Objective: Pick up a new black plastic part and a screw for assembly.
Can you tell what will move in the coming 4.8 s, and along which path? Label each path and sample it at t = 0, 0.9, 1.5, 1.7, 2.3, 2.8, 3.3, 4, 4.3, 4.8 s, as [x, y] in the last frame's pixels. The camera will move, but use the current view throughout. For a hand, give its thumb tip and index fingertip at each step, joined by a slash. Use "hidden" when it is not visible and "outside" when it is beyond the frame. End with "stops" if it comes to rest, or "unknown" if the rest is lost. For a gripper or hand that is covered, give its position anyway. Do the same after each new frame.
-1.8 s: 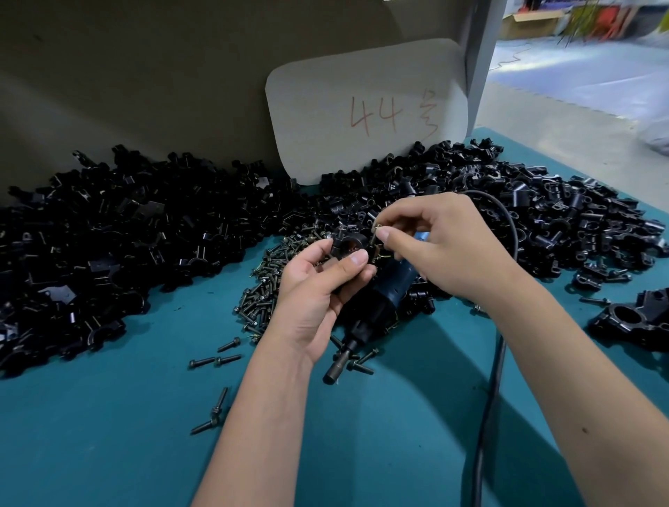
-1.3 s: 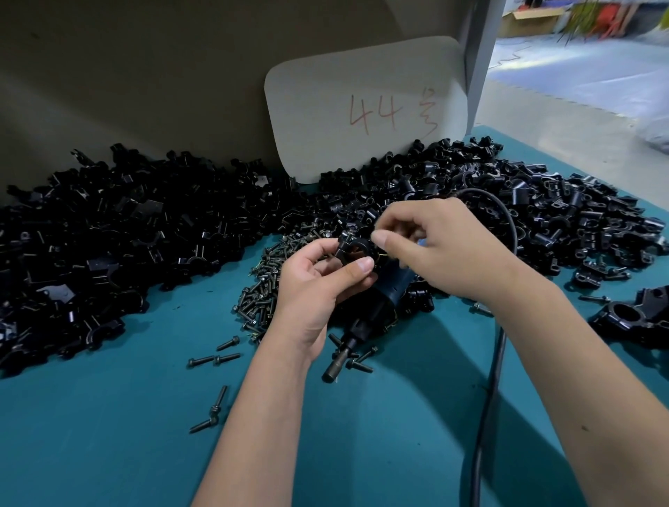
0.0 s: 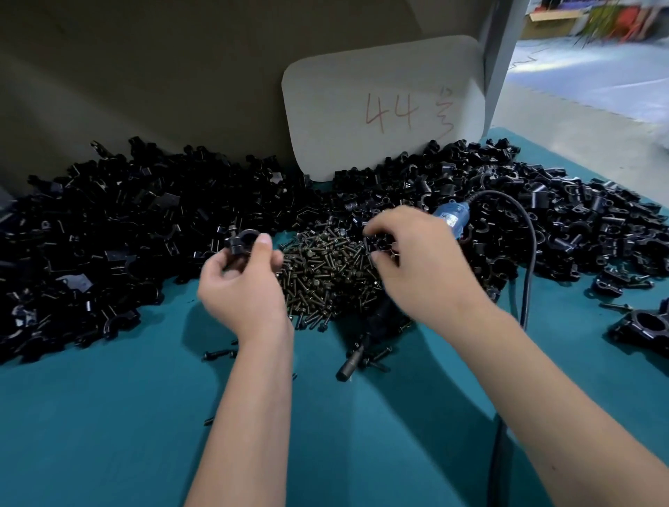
black plastic ring clamp: [245, 246] [321, 230] [338, 231] [331, 229] [321, 240] [339, 247] [345, 248] [356, 230] stops
metal screw: [232, 232] [307, 215] [325, 215] [316, 214] [311, 223] [329, 226] hidden hidden hidden hidden
metal screw: hidden [375, 205] [390, 215] [385, 216] [373, 232] [370, 229] [363, 244] hidden hidden hidden
left hand: [264, 237]/[249, 245] [333, 234]/[328, 230] [352, 238]/[349, 229] [345, 234]/[342, 224] [336, 246]/[331, 237] [354, 254]/[344, 241] [361, 260]/[356, 244] [368, 242]/[364, 227] [373, 242]/[366, 227] [372, 242]/[361, 222]
right hand: [376, 250]/[363, 229] [377, 218]/[372, 215] [397, 207]/[385, 203] [394, 209]/[387, 202] [381, 225]/[374, 221] [381, 220]/[376, 213] [359, 235]/[366, 244] [384, 209]/[363, 209] stops

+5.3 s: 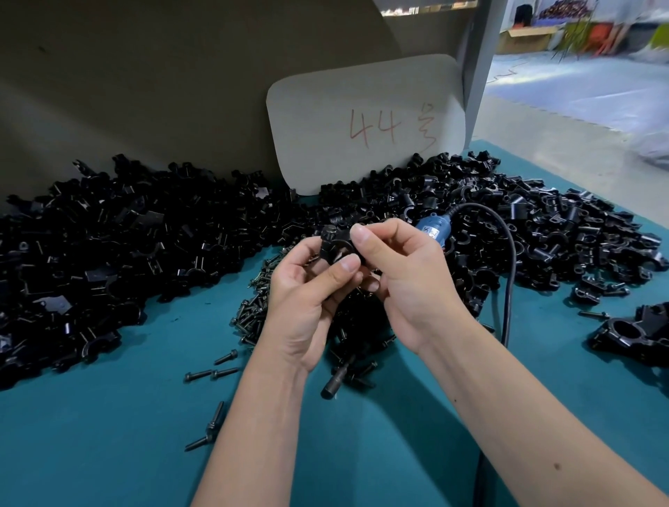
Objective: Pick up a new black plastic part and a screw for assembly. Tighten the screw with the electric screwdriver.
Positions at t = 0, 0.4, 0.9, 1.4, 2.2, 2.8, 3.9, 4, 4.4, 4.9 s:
black plastic ring clamp: [339, 247] [341, 245] [327, 268] [335, 270] [317, 271] [323, 277] [347, 279] [346, 279] [350, 281] [351, 281]
blue electric screwdriver: [376, 316] [376, 316] [376, 316] [376, 316] [391, 292] [444, 207] [532, 186] [529, 185] [521, 186] [519, 189]
left hand: [355, 263]/[339, 238] [357, 257]/[347, 242] [333, 244]/[341, 247] [336, 239]/[347, 256] [313, 248]/[313, 271] [325, 253]/[318, 271] [366, 269]/[347, 296] [367, 269]/[348, 297] [372, 272]/[351, 297] [372, 273]/[353, 298]
right hand: [351, 232]/[358, 241] [351, 232]/[366, 241] [345, 246]/[331, 239] [347, 247]/[345, 250] [364, 263]/[428, 250] [449, 153]/[441, 171] [561, 94]/[528, 136] [560, 98]/[527, 141] [546, 100]/[522, 140] [534, 106]/[517, 139]

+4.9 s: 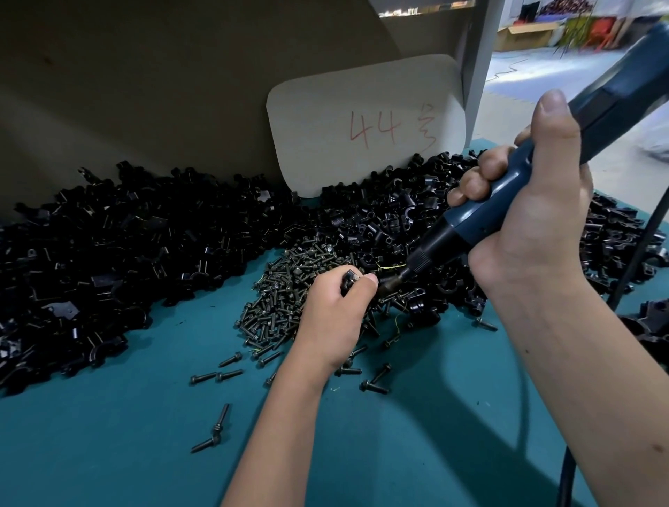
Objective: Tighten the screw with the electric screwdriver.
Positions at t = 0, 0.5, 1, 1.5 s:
blue electric screwdriver: [515, 188] [510, 187] [496, 183] [507, 197]
right hand: [530, 105]/[514, 138] [524, 105]/[510, 137] [497, 106]/[490, 148] [522, 120]/[513, 151]

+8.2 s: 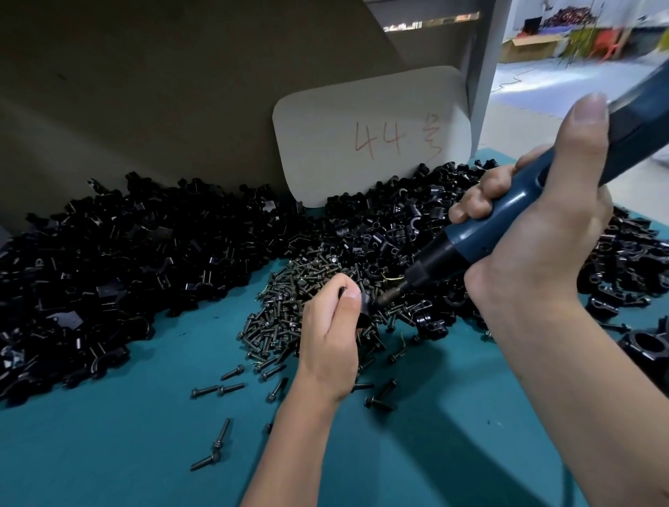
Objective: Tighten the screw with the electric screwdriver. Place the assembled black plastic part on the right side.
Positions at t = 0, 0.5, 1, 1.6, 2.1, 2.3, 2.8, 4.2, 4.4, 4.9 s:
black plastic ring clamp: [361, 303] [373, 306] [298, 291] [323, 289] [344, 282] [361, 270] [660, 328] hidden hidden hidden
blue electric screwdriver: hidden hidden [477, 219] [368, 336] stops
left hand: [354, 283]/[357, 317] [360, 277]/[366, 313] [273, 272]/[290, 277] [290, 261]/[321, 276] [312, 249]/[323, 291] [332, 233]/[335, 281] [655, 339]/[645, 338] [411, 278]/[423, 294] [410, 269]/[420, 286] [362, 259]/[375, 273]

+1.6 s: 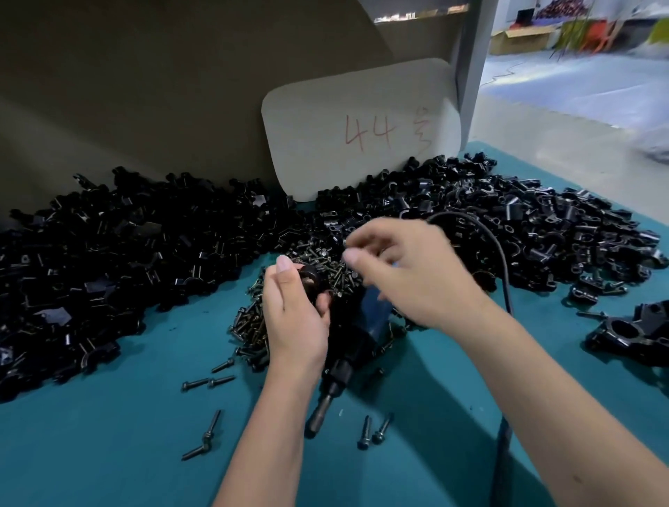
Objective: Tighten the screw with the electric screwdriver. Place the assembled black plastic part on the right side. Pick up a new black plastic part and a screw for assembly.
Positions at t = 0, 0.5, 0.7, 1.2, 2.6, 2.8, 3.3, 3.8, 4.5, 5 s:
black plastic ring clamp: [311, 282] [332, 275] [348, 263] [635, 316] hidden hidden hidden hidden hidden hidden
small black plastic clamp cap: hidden hidden hidden hidden hidden hidden hidden [411, 323] [392, 249] [324, 259]
left hand: [279, 255]/[310, 270] [300, 242]/[311, 285] [318, 227]/[322, 274] [630, 327]/[621, 325] [398, 271]/[410, 286] [397, 261]/[407, 278] [350, 252]/[363, 266] [341, 261]/[351, 273] [247, 287]/[232, 272] [240, 296]/[217, 279]
right hand: [345, 254]/[346, 250] [332, 283]/[351, 291] [348, 274]/[365, 286] [658, 328]/[615, 318] [449, 313]/[432, 290] [447, 300]/[444, 290] [421, 304]/[431, 308] [421, 335]/[418, 318] [383, 255]/[395, 257] [317, 268]/[322, 256]

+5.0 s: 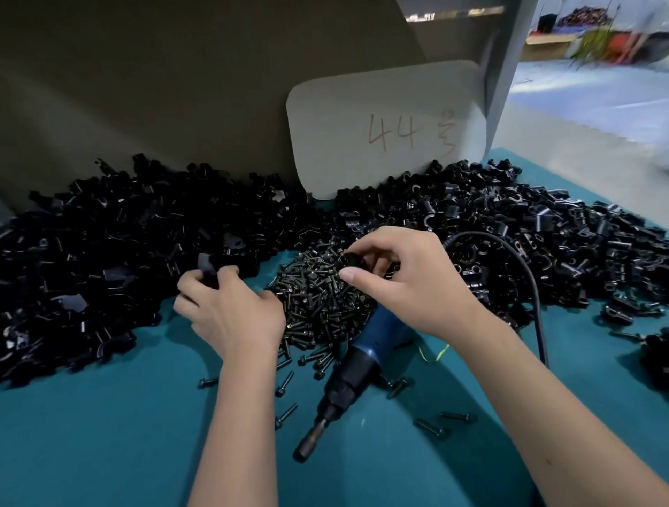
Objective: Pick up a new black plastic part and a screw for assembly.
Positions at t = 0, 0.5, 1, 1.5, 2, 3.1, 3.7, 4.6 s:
small black plastic clamp cap: [352, 260] [368, 255] [389, 222] [410, 222] [411, 213] [419, 217] [387, 241] [366, 248]
black plastic clamp body: [211, 274] [241, 288] [376, 260] [325, 258] [353, 267] [378, 266] [367, 250] [355, 271]
left hand: [258, 292]/[236, 274] [243, 286]/[255, 278] [389, 277]/[381, 232] [334, 244]/[345, 251] [333, 242]/[355, 241] [364, 263]/[380, 244] [372, 256]/[360, 230] [356, 253]/[358, 240]
right hand: [344, 269]/[349, 257] [357, 264]/[364, 259] [387, 230]/[380, 218] [427, 204]/[378, 220] [415, 201]/[397, 199] [429, 191]/[403, 214] [386, 250]/[384, 224] [377, 260]/[366, 237]

